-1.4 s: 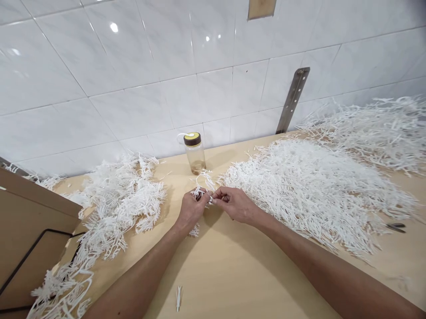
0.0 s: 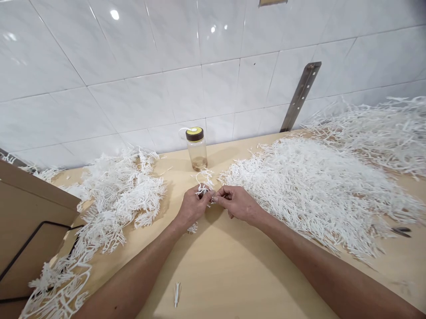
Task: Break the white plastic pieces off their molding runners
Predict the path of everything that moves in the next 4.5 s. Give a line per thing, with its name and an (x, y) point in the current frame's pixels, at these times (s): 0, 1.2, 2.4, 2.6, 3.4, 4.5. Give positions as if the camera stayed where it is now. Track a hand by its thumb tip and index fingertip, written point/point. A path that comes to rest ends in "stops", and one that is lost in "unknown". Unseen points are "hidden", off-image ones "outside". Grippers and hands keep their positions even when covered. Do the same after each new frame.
white plastic molding runner with pieces: (204, 190) (202, 191) (199, 191) (199, 190) (201, 190) (190, 186)
left hand: (214, 191)/(211, 197) (215, 188)/(208, 196) (212, 189)/(205, 198) (209, 188)/(204, 198) (215, 186)/(207, 198) (203, 181)/(198, 192)
right hand: (214, 199)/(218, 203) (217, 197)/(214, 197) (218, 200)/(215, 205) (217, 203)/(214, 209) (216, 198)/(213, 196) (230, 199)/(227, 203)

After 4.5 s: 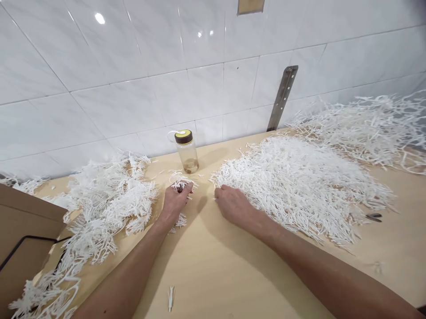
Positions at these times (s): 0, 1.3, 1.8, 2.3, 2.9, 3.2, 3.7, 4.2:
white plastic molding runner with pieces: (182, 189) (192, 192) stops
left hand: (194, 183)/(190, 194) (202, 185)/(198, 197) (201, 184)/(200, 193) (205, 191)/(195, 203) (205, 189)/(200, 198) (203, 189)/(203, 195) (205, 191)/(204, 195) (208, 193)/(203, 199)
right hand: (222, 199)/(219, 203) (207, 195)/(212, 201) (209, 196)/(209, 199) (210, 187)/(211, 192) (207, 190)/(209, 184) (209, 187)/(212, 183) (209, 188)/(213, 186) (208, 189)/(213, 189)

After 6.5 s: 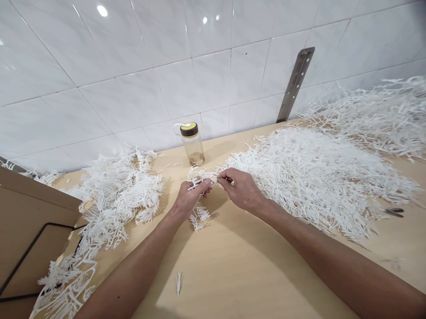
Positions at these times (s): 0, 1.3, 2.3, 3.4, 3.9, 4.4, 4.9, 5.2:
white plastic molding runner with pieces: (201, 185) (201, 184) (202, 175) (203, 176) (202, 178) stops
left hand: (211, 181)/(210, 189) (213, 182)/(204, 193) (216, 175)/(211, 178) (215, 174)/(209, 184) (211, 174)/(207, 184) (216, 180)/(208, 189) (211, 175)/(204, 185) (211, 176)/(207, 184)
right hand: (221, 180)/(219, 184) (217, 173)/(220, 182) (218, 177)/(219, 182) (217, 179)/(220, 182) (220, 175)/(218, 178) (222, 179)/(219, 183) (235, 168)/(233, 168) (219, 177)/(218, 180)

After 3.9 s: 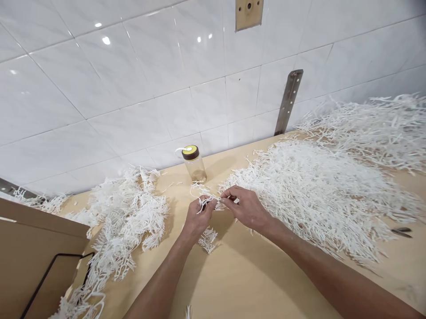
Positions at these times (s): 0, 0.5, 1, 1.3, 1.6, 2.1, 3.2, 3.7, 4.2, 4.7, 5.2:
right hand: (224, 199)/(222, 202) (227, 202)/(224, 206) (239, 190)/(237, 190) (223, 201)/(223, 203) (223, 203)/(223, 206) (225, 203)/(224, 206) (229, 198)/(229, 202) (221, 203)/(218, 204) (225, 207)/(224, 209) (225, 203)/(223, 203) (237, 192)/(237, 195)

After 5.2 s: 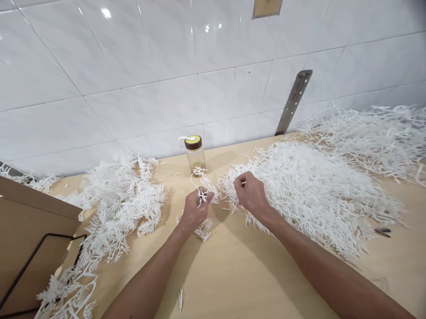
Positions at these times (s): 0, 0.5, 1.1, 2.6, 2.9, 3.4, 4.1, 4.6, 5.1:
left hand: (215, 196)/(208, 203) (212, 191)/(205, 200) (214, 190)/(205, 200) (215, 190)/(208, 199) (215, 190)/(209, 199) (218, 193)/(211, 203) (214, 203)/(215, 205) (208, 187)/(204, 197) (215, 190)/(208, 200)
right hand: (236, 185)/(235, 188) (225, 191)/(222, 193) (221, 197)/(220, 200) (220, 196)/(219, 199) (219, 196)/(215, 197) (219, 196)/(218, 198) (220, 204)/(220, 207) (226, 200)/(225, 202) (218, 197)/(213, 196)

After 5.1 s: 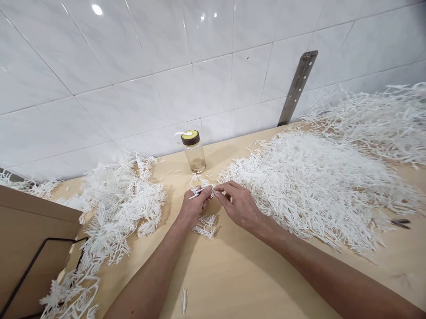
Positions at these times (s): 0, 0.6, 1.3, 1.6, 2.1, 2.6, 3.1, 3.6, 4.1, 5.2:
left hand: (214, 186)/(209, 197) (216, 188)/(209, 199) (211, 185)/(207, 195) (215, 189)/(209, 198) (216, 188)/(209, 199) (215, 190)/(210, 198) (209, 184)/(204, 188) (209, 188)/(202, 178) (207, 189)/(202, 179) (213, 191)/(212, 197)
right hand: (219, 193)/(214, 192) (220, 194)/(219, 201) (222, 197)/(222, 198) (217, 196)/(218, 203) (220, 196)/(219, 201) (217, 206)/(217, 212) (229, 192)/(223, 193) (236, 188)/(225, 175) (212, 207)/(209, 207) (214, 200)/(215, 203)

